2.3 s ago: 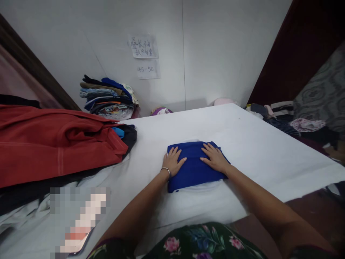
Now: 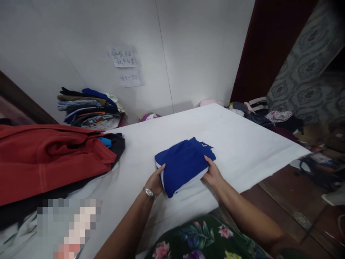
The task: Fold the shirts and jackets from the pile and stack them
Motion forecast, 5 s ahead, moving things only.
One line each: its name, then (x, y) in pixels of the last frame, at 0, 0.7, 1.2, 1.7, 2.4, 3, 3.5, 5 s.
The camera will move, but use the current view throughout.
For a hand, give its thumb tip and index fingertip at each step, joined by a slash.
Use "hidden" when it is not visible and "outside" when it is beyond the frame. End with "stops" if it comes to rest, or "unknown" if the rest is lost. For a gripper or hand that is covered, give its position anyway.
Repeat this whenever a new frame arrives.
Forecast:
blue shirt with white stripes: (184, 165) (240, 126) (247, 131) (245, 129) (249, 129) (214, 143) stops
red button-up jacket: (51, 158) (51, 158) (51, 158) (51, 158) (51, 158) (51, 158) (51, 158) outside
left hand: (167, 165)/(171, 166) (219, 124)/(216, 121) (232, 133)/(226, 133) (233, 134)/(227, 133) (199, 150)/(199, 151) (177, 162)/(176, 164) (90, 165)/(92, 167) outside
right hand: (202, 157)/(199, 156) (258, 123)/(253, 122) (263, 135)/(263, 134) (256, 127)/(261, 121) (232, 130)/(234, 127) (180, 171)/(174, 163) (171, 175)/(167, 170) (170, 172)/(168, 170)

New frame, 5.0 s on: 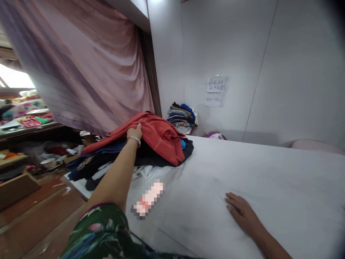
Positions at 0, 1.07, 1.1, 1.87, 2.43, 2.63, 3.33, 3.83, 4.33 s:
red button-up jacket: (150, 135) (207, 177) (209, 179) (210, 182) (211, 188) (206, 187) (206, 190) (207, 190) (211, 190)
right hand: (228, 207)/(224, 201) (244, 199)/(241, 198) (245, 199)/(242, 199) (244, 195)/(246, 201) (241, 201)/(248, 206) (240, 203)/(246, 207) (237, 188)/(233, 196) (238, 190)/(234, 188) (272, 211)/(269, 204)

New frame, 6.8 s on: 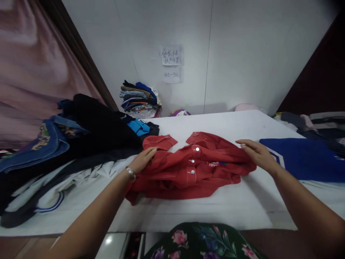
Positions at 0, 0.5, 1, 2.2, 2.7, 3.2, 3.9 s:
red button-up jacket: (193, 167) (192, 167) (192, 171) (199, 125) hidden hidden (199, 155)
left hand: (158, 152)/(159, 149) (165, 162)/(170, 153) (164, 179)/(171, 163) (116, 78)/(123, 84) unknown
right hand: (242, 147)/(236, 144) (234, 154)/(236, 154) (256, 168)/(259, 170) (301, 86)/(320, 70) unknown

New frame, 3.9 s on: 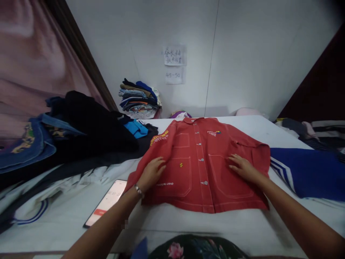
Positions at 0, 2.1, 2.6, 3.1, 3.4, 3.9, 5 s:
right hand: (229, 166)/(226, 159) (238, 194)/(233, 186) (238, 194)/(234, 185) (264, 167)/(268, 164) (259, 165)/(261, 166) (283, 125)/(276, 122) (262, 189)/(263, 178)

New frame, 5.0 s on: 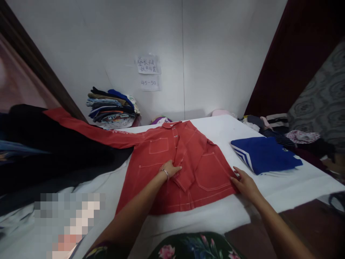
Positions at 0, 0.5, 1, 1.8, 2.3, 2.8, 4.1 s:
red button-up jacket: (175, 165) (176, 167) (166, 167) (167, 167) (167, 167) hidden (168, 170)
left hand: (181, 167)/(175, 165) (158, 124)/(156, 126) (145, 104)/(143, 103) (148, 126)/(149, 123) (178, 147)/(176, 152) unknown
right hand: (232, 177)/(232, 167) (227, 172)/(226, 160) (189, 199)/(180, 187) (191, 186)/(189, 174) (189, 198)/(185, 183) (187, 215)/(180, 193) (191, 188)/(190, 173)

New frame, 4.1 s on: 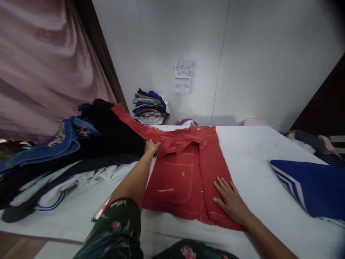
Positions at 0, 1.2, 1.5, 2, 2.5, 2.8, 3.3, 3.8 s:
left hand: (160, 143)/(155, 143) (233, 183)/(235, 176) (235, 192)/(232, 183) (234, 205)/(234, 200) (240, 222)/(235, 203) (242, 242)/(239, 205) (245, 236)/(235, 203) (249, 243)/(236, 200)
right hand: (213, 198)/(213, 182) (214, 197)/(211, 184) (216, 195)/(212, 187) (241, 214)/(233, 213) (236, 185)/(234, 178) (226, 165)/(228, 161) (220, 164)/(222, 159) (233, 197)/(228, 186)

